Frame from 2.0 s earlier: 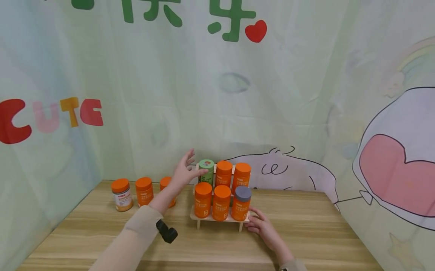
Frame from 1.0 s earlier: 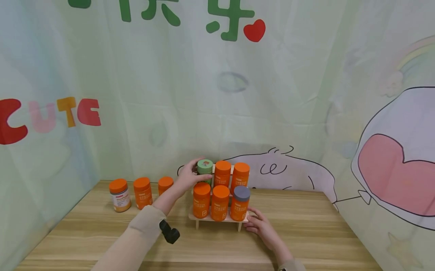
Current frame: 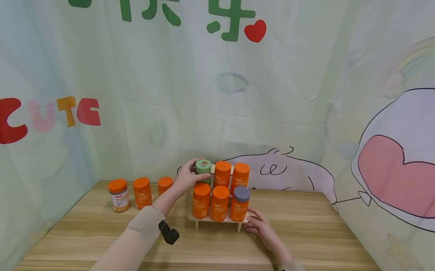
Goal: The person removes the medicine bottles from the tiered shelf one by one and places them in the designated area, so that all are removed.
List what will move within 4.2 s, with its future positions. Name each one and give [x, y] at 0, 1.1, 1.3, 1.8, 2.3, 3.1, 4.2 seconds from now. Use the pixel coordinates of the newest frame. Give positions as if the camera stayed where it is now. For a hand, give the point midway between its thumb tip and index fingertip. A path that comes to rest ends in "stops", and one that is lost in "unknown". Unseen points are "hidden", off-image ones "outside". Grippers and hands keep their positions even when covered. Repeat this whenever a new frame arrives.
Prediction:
green medicine bottle: [203, 173] [185, 171] [179, 170] [167, 174] [152, 181] [130, 195] [123, 207]
left hand: [199, 165] [181, 160] [175, 160] [162, 162] [146, 167] [124, 182] [116, 195]

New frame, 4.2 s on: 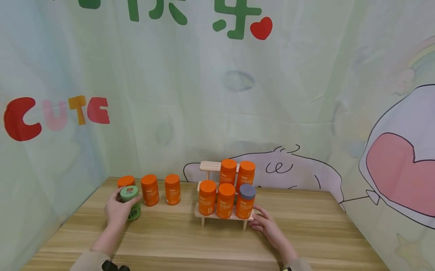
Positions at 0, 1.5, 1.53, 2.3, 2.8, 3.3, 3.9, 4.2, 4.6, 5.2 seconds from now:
left hand: [125, 191] [119, 189] [119, 188] [147, 168] [173, 162] [198, 158] [217, 156] [222, 160] [224, 163] [224, 167]

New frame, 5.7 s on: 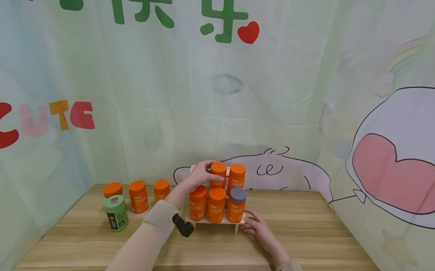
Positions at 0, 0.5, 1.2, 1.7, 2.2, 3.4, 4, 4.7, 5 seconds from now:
orange medicine bottle: [217, 176] [214, 173] [198, 168] [181, 168] [160, 175] [139, 196] [140, 201] [141, 207] [142, 209]
left hand: [215, 170] [210, 165] [193, 158] [174, 157] [153, 163] [131, 185] [133, 191] [134, 196] [135, 197]

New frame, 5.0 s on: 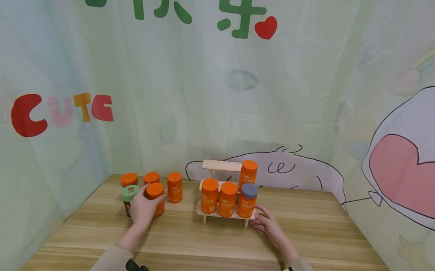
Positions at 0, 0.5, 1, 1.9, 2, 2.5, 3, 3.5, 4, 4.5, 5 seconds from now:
left hand: [149, 188] [150, 189] [150, 189] [147, 186] [148, 185] [153, 176] [173, 165] [194, 160] [216, 156] [235, 158] [242, 162]

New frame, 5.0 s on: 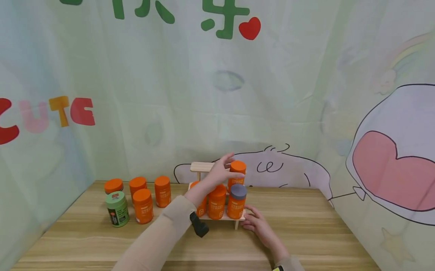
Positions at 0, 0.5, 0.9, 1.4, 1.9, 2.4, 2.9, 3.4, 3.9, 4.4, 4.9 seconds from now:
orange medicine bottle: [237, 175] [237, 175] [236, 175] [236, 175] [232, 170] [221, 162] [204, 158] [187, 160] [176, 169] [172, 176] [170, 180]
left hand: [231, 162] [233, 167] [233, 170] [233, 170] [228, 162] [217, 154] [199, 150] [182, 153] [171, 160] [167, 166] [166, 170]

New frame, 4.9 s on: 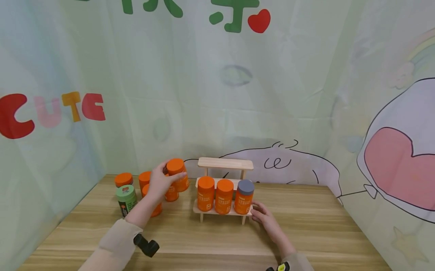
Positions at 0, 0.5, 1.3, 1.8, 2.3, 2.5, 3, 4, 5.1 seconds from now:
orange medicine bottle: [178, 175] [175, 183] [176, 194] [176, 198] stops
left hand: [174, 166] [170, 173] [170, 184] [170, 188] [170, 188] [170, 186] [172, 180] [189, 170] [202, 182]

